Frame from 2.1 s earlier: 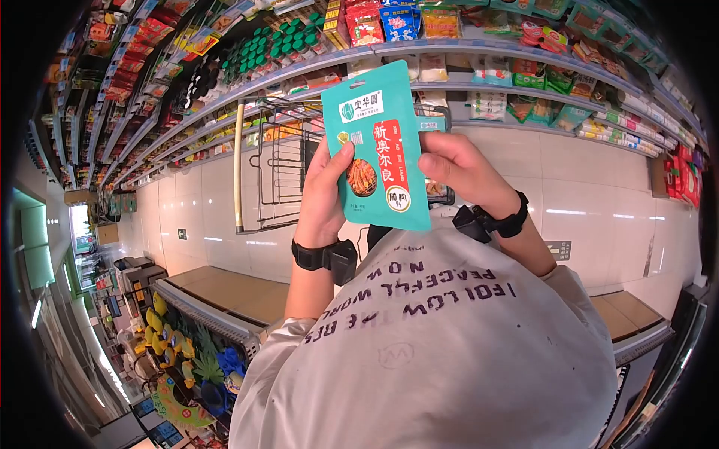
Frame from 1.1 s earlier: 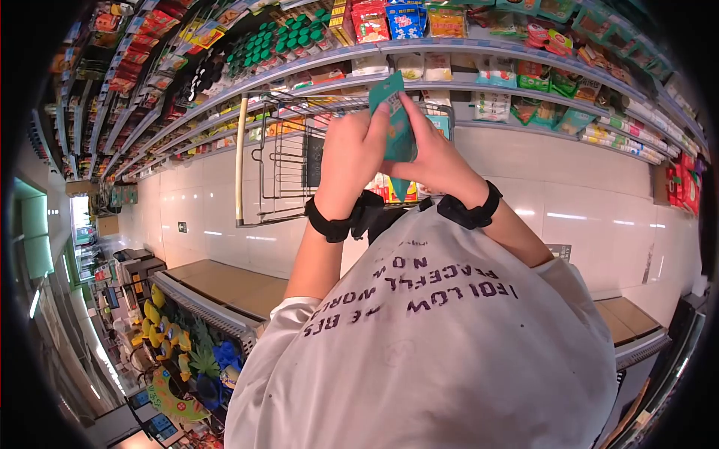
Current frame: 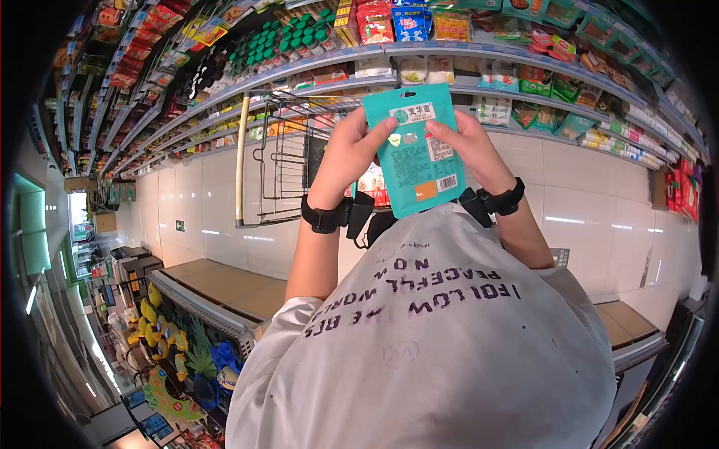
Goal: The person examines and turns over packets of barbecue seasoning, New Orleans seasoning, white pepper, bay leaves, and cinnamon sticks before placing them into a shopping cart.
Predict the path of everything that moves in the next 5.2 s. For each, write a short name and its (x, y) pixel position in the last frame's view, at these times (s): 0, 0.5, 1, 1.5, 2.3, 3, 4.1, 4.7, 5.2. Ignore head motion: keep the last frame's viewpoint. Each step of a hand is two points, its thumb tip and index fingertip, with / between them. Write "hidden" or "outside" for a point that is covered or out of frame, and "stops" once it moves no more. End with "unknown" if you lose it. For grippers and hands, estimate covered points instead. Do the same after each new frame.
teal New Orleans seasoning packet with red label: (416, 149) (403, 135) (400, 145) (350, 149) (325, 177) (346, 188) (434, 184) stops
left hand: (394, 121)/(396, 117) (376, 126)/(378, 115) (372, 126)/(377, 115) (347, 129)/(360, 119) (294, 163)/(318, 154) (335, 179)/(332, 176) (260, 160)/(239, 148) (300, 135)/(278, 121) (444, 10)/outside
right hand: (432, 124)/(422, 117) (427, 131)/(413, 132) (430, 137)/(410, 137) (411, 156)/(390, 144) (365, 177)/(366, 181) (350, 188)/(353, 188) (381, 203)/(387, 201) (515, 174)/(510, 175) (516, 24)/(519, 12)

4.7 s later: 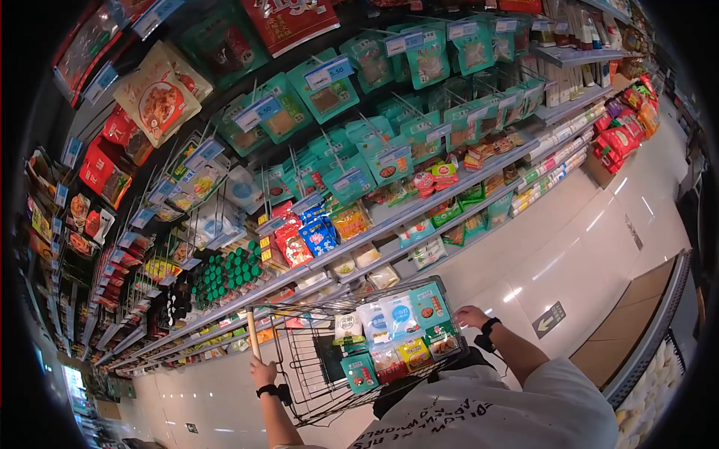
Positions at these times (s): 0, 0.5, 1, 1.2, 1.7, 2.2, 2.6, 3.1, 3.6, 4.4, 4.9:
teal white pepper packet with blue label: hidden hidden hidden (341, 192) (375, 244) (447, 287) (470, 285) (471, 274) (480, 268) (458, 271) (476, 268)
teal white pepper packet with blue label: (347, 177) (347, 177) (348, 178) (348, 188) (386, 239) (475, 266) (510, 261) (516, 247) (520, 244) (522, 246) (525, 259)
left hand: (272, 364)/(251, 355) (330, 231)/(316, 215) (343, 185)/(338, 181) (338, 186)/(336, 184) (361, 240)/(359, 233) (456, 298)/(451, 288) (488, 309)/(478, 299) (476, 294)/(466, 286) (492, 297)/(479, 287) (460, 309)/(445, 288) (470, 293)/(458, 279)
right hand: (456, 315)/(454, 317) (388, 206)/(388, 187) (367, 180)/(365, 170) (360, 192)/(362, 187) (398, 246)/(394, 237) (493, 273)/(485, 263) (524, 272)/(515, 259) (531, 252)/(519, 242) (534, 252)/(521, 244) (537, 251)/(524, 245) (538, 260)/(519, 261)

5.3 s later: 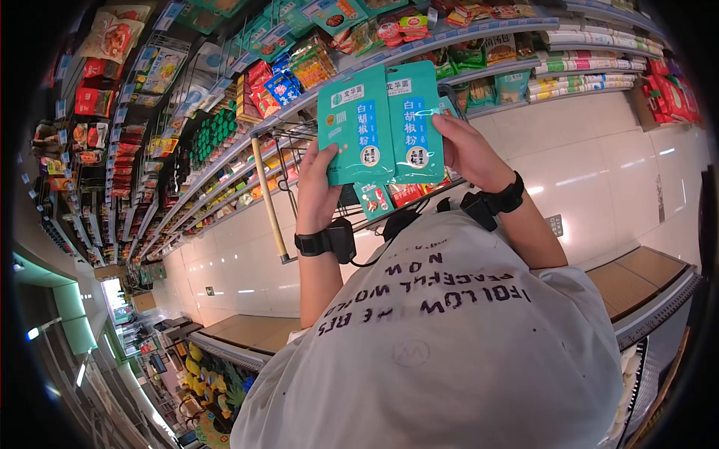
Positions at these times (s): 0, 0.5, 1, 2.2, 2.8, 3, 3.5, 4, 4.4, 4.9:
teal white pepper packet with blue label: (357, 127) (372, 123) (402, 118) (400, 173) (241, 186) (235, 221) (250, 241) (212, 253) (200, 245) (202, 225)
teal white pepper packet with blue label: (413, 123) (424, 119) (451, 130) (410, 116) (451, 107) (425, 124) (386, 132) (373, 142) (325, 149) (299, 147)
left hand: (333, 147)/(335, 133) (349, 143)/(349, 126) (377, 133)/(382, 122) (390, 166)/(384, 143) (255, 185)/(262, 170) (262, 202)/(269, 197) (253, 227)/(290, 220) (226, 235)/(235, 221) (213, 228)/(230, 221) (217, 210)/(212, 207)
right hand: (438, 114)/(413, 120) (447, 120)/(421, 122) (480, 144)/(455, 121) (440, 141)/(432, 127) (442, 115)/(420, 116) (415, 112)/(383, 146) (371, 138)/(345, 173) (361, 145)/(336, 167) (304, 157)/(287, 193) (286, 153)/(271, 173)

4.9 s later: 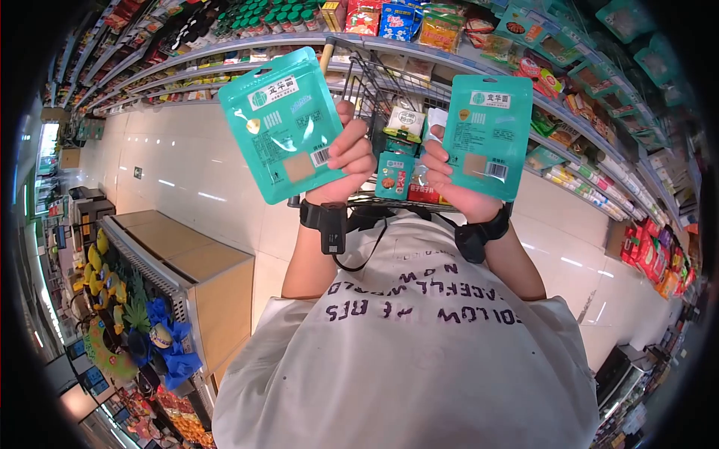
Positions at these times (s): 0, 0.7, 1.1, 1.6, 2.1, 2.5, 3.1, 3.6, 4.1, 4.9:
teal white pepper packet with blue label: (285, 126) (354, 87) (418, 103) (432, 138) (423, 176) (427, 185) (428, 182) hidden hidden hidden
teal white pepper packet with blue label: (486, 137) (520, 160) (471, 134) (428, 143) (409, 181) (418, 192) (423, 193) (439, 190) stops
wire shopping cart with yellow handle: (409, 135) (409, 135) (409, 135) (409, 135) (409, 135) (409, 135) (409, 135) (409, 135) (409, 135) (437, 158)
left hand: (324, 118)/(338, 114) (368, 79)/(383, 85) (407, 96)/(416, 96) (420, 121)/(423, 129) (412, 176)/(410, 176) (419, 183)/(417, 185) (423, 174)/(423, 179) (412, 149)/(413, 149) (322, 130)/(314, 111) (338, 183)/(314, 170)
right hand: (477, 133)/(436, 133) (492, 138)/(457, 132) (490, 140)/(484, 131) (463, 153)/(467, 145) (438, 184)/(439, 176) (440, 191)/(442, 188) (435, 191)/(438, 188) (429, 207)/(432, 209) (438, 220)/(440, 214) (493, 221)/(491, 213)

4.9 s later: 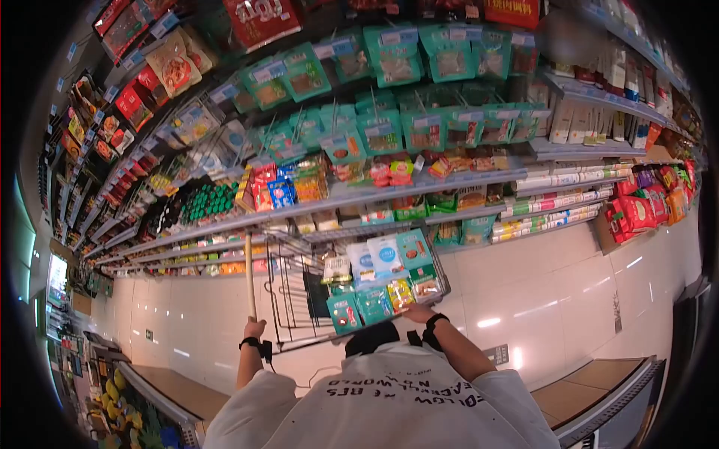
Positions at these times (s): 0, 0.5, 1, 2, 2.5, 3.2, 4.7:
wire shopping cart with yellow handle: (345, 284) (358, 289) (368, 282) (391, 275) stops
left hand: (265, 322)/(251, 317) (284, 329)/(261, 328) (289, 325)/(264, 318) (311, 315)/(288, 304) (317, 288)/(295, 285) (380, 176)/(368, 170) (330, 147)/(329, 152)
right hand: (402, 314)/(402, 308) (418, 320)/(416, 304) (422, 322)/(422, 312) (437, 309)/(443, 310) (473, 232)/(470, 232) (452, 174)/(447, 175) (351, 144)/(358, 138)

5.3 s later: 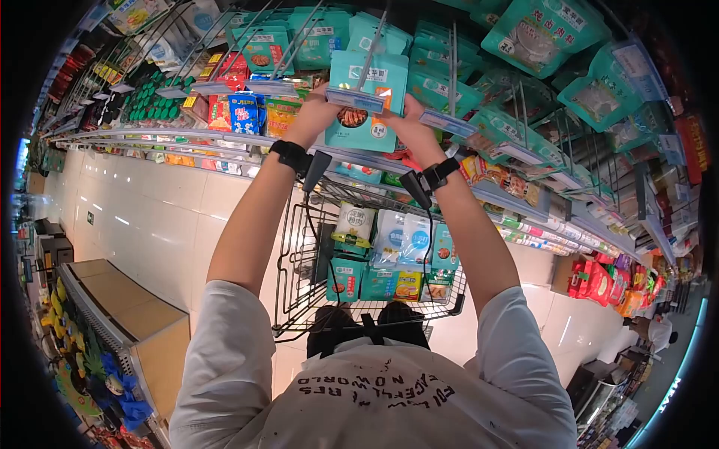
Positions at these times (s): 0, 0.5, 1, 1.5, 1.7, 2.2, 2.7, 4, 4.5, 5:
teal barbecue seasoning packet with orange label: (364, 103) (345, 185) (360, 293) (493, 368) (534, 371) (513, 359) (517, 368) (478, 356) (464, 353) (473, 342)
teal barbecue seasoning packet with orange label: (367, 101) (371, 175) (412, 277) (517, 313) (538, 313) (519, 317) (499, 305) (510, 315) (508, 322) (513, 334)
left hand: (353, 94)/(350, 92) (331, 179)/(345, 167) (360, 295)/(371, 282) (495, 385)/(496, 355) (532, 388)/(534, 361) (521, 361)/(518, 339) (528, 377)/(517, 350) (467, 382)/(463, 355) (456, 370)/(448, 347) (468, 353)/(464, 334)
right hand: (373, 111)/(385, 99) (370, 197)/(373, 172) (420, 300)/(415, 283) (545, 346)/(538, 329) (557, 347)/(553, 332) (552, 341)/(545, 322) (526, 332)/(516, 315) (536, 350)/(528, 337) (539, 349)/(529, 337) (543, 364)/(530, 353)

